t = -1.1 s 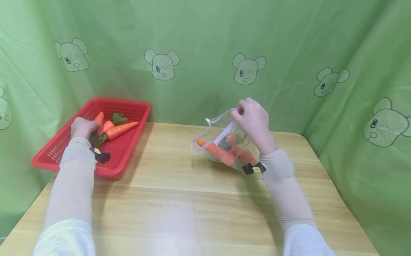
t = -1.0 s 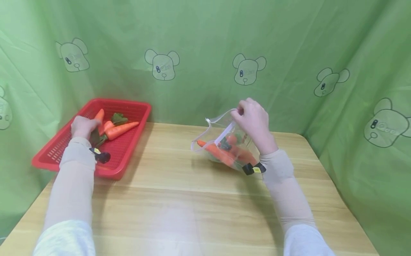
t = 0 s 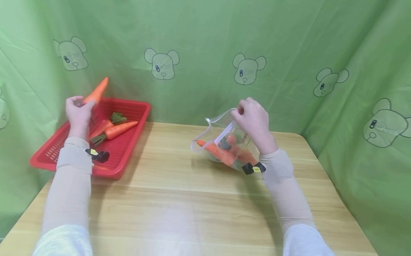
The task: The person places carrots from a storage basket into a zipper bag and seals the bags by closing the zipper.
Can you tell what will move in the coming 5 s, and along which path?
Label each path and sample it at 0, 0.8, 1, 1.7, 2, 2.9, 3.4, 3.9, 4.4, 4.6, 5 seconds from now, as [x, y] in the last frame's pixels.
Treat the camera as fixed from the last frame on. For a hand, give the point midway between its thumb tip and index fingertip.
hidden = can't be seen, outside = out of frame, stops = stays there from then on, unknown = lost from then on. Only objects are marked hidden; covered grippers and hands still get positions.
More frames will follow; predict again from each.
clear zipper bag: [227, 143] [227, 142] [227, 142] [227, 142] [227, 142] [227, 143] [227, 143] [227, 143] [230, 142] [231, 142] [236, 142]
orange carrot with green leaves: [96, 93] [121, 88] [128, 86] [161, 97] [178, 105] [212, 127] [216, 136] [221, 142] [224, 143] [226, 142] [231, 142]
left hand: [101, 101] [118, 90] [124, 88] [157, 95] [172, 101] [210, 121] [216, 127] [217, 128] [205, 123] [197, 120] [162, 107]
right hand: [248, 114] [251, 113] [251, 113] [251, 113] [251, 114] [250, 115] [249, 115] [249, 115] [253, 114] [256, 113] [262, 113]

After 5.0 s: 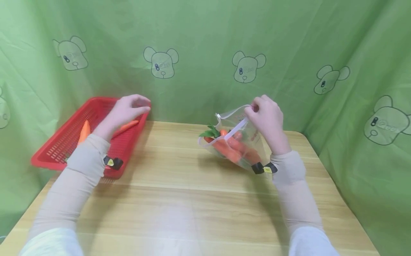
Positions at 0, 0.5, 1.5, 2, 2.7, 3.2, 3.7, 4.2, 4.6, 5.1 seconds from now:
orange carrot with green stalks: [126, 127] [126, 127] [119, 125] [120, 126] [120, 126] [121, 127] [120, 126] [117, 116] [123, 105] [143, 97]
left hand: [161, 106] [134, 111] [124, 127] [125, 129] [126, 131] [126, 131] [124, 130] [121, 120] [127, 108] [145, 100]

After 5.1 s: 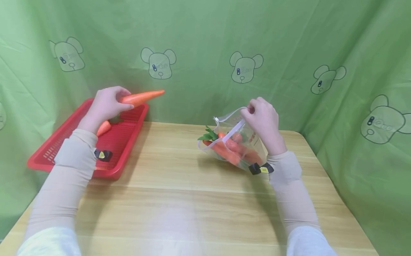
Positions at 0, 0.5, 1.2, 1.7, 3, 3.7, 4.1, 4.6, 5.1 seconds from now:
orange carrot with green stalks: [139, 98] [159, 106] [187, 128] [200, 133] [223, 139] stops
left hand: [143, 100] [161, 107] [188, 125] [201, 130] [222, 122] [203, 114] [186, 111] [166, 107] [149, 103]
right hand: [258, 112] [257, 112] [255, 113] [251, 114] stops

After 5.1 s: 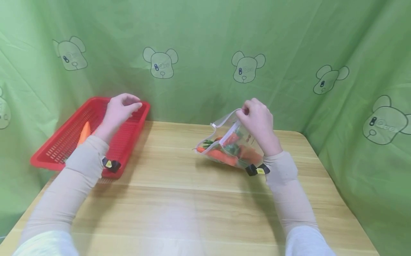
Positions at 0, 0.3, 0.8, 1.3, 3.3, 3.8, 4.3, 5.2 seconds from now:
orange carrot with green leaves: [84, 134] [84, 134] hidden hidden [94, 130] [94, 128] [97, 119] [123, 103]
left hand: [151, 103] [141, 101] [125, 99] [112, 108] [106, 125] [103, 111] [104, 106] [122, 85]

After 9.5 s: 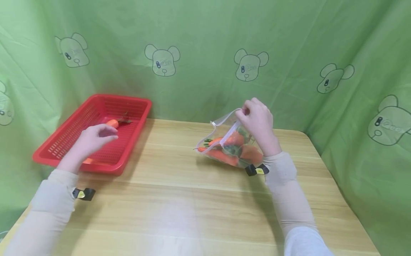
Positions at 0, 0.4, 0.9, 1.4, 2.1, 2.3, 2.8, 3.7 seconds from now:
orange carrot with green leaves: [89, 161] [89, 161] [89, 161] [95, 162] [99, 152] [100, 148] [99, 134] [127, 114]
left hand: [130, 133] [114, 145] [106, 157] [102, 161] [104, 150] [103, 146] [101, 133] [131, 114]

